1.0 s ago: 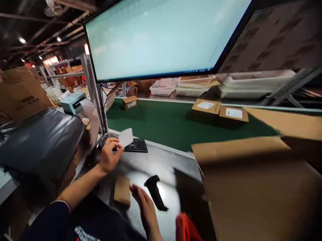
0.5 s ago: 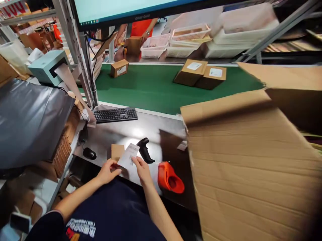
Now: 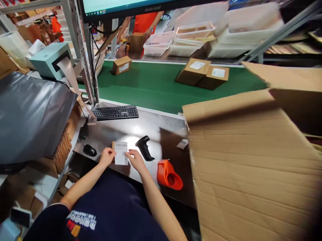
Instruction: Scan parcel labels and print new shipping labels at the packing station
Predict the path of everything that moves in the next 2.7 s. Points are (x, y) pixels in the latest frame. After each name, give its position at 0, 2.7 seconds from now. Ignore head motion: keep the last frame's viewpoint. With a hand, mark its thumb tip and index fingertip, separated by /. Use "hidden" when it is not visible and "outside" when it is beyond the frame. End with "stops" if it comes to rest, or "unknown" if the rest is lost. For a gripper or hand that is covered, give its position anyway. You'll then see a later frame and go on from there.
left hand: (115, 152)/(114, 154) (148, 236)/outside

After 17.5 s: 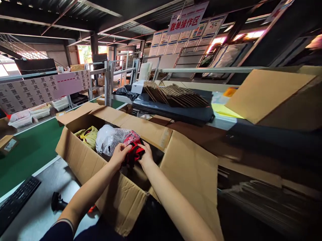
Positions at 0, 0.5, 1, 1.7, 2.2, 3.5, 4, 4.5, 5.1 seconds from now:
clear bubble wrap bag: (123, 139) (127, 140) (135, 145) (138, 149) (126, 151) (127, 161) (128, 148) (125, 150) (130, 158)
red and black fabric pouch: (135, 150) (134, 146) (137, 152) (135, 156) (132, 157) (143, 165) (133, 154) (128, 152) (133, 154)
left hand: (131, 146)/(126, 149) (123, 148)/(120, 147) (125, 149)/(126, 149) (129, 143)/(127, 147) (126, 139)/(126, 142) (131, 141)/(132, 142) (122, 133)/(123, 135) (126, 135)/(127, 137) (127, 140)/(129, 141)
right hand: (137, 144)/(141, 142) (143, 139)/(139, 142) (143, 142)/(148, 149) (132, 158)/(130, 151) (134, 151)/(128, 148) (130, 150)/(128, 151) unknown

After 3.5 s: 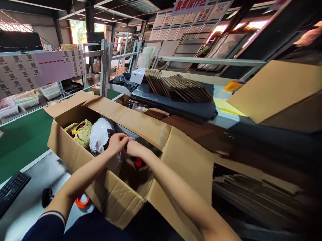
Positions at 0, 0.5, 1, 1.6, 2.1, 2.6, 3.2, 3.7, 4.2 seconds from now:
clear bubble wrap bag: (121, 157) (123, 145) (119, 147) (124, 155) (125, 151) (130, 158) (127, 151) (127, 162) (129, 166)
red and black fabric pouch: (137, 161) (128, 151) (123, 149) (127, 150) (126, 151) (131, 154) (128, 152) (128, 163) (129, 168)
left hand: (127, 138)/(128, 140) (118, 129)/(119, 131) (122, 132)/(123, 134) (123, 137)/(125, 138) (123, 136)/(125, 137) (123, 138)/(126, 138) (124, 137)/(125, 135) (124, 149)/(131, 143) (94, 133)/(95, 129)

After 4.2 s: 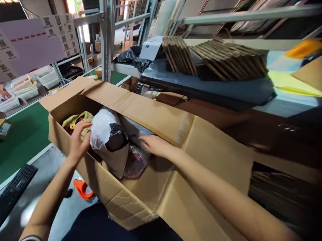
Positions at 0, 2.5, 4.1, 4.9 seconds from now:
large light gray mailer bag: (135, 131) (123, 133) hidden hidden
small labeled packet with brown strap: hidden (87, 105) (22, 213) (27, 221)
left hand: (90, 130)/(92, 125) (73, 140)/(74, 136) (15, 226)/(22, 220) (14, 227)/(24, 229)
right hand: (143, 142)/(137, 142) (84, 107)/(85, 104) (17, 216)/(24, 214) unknown

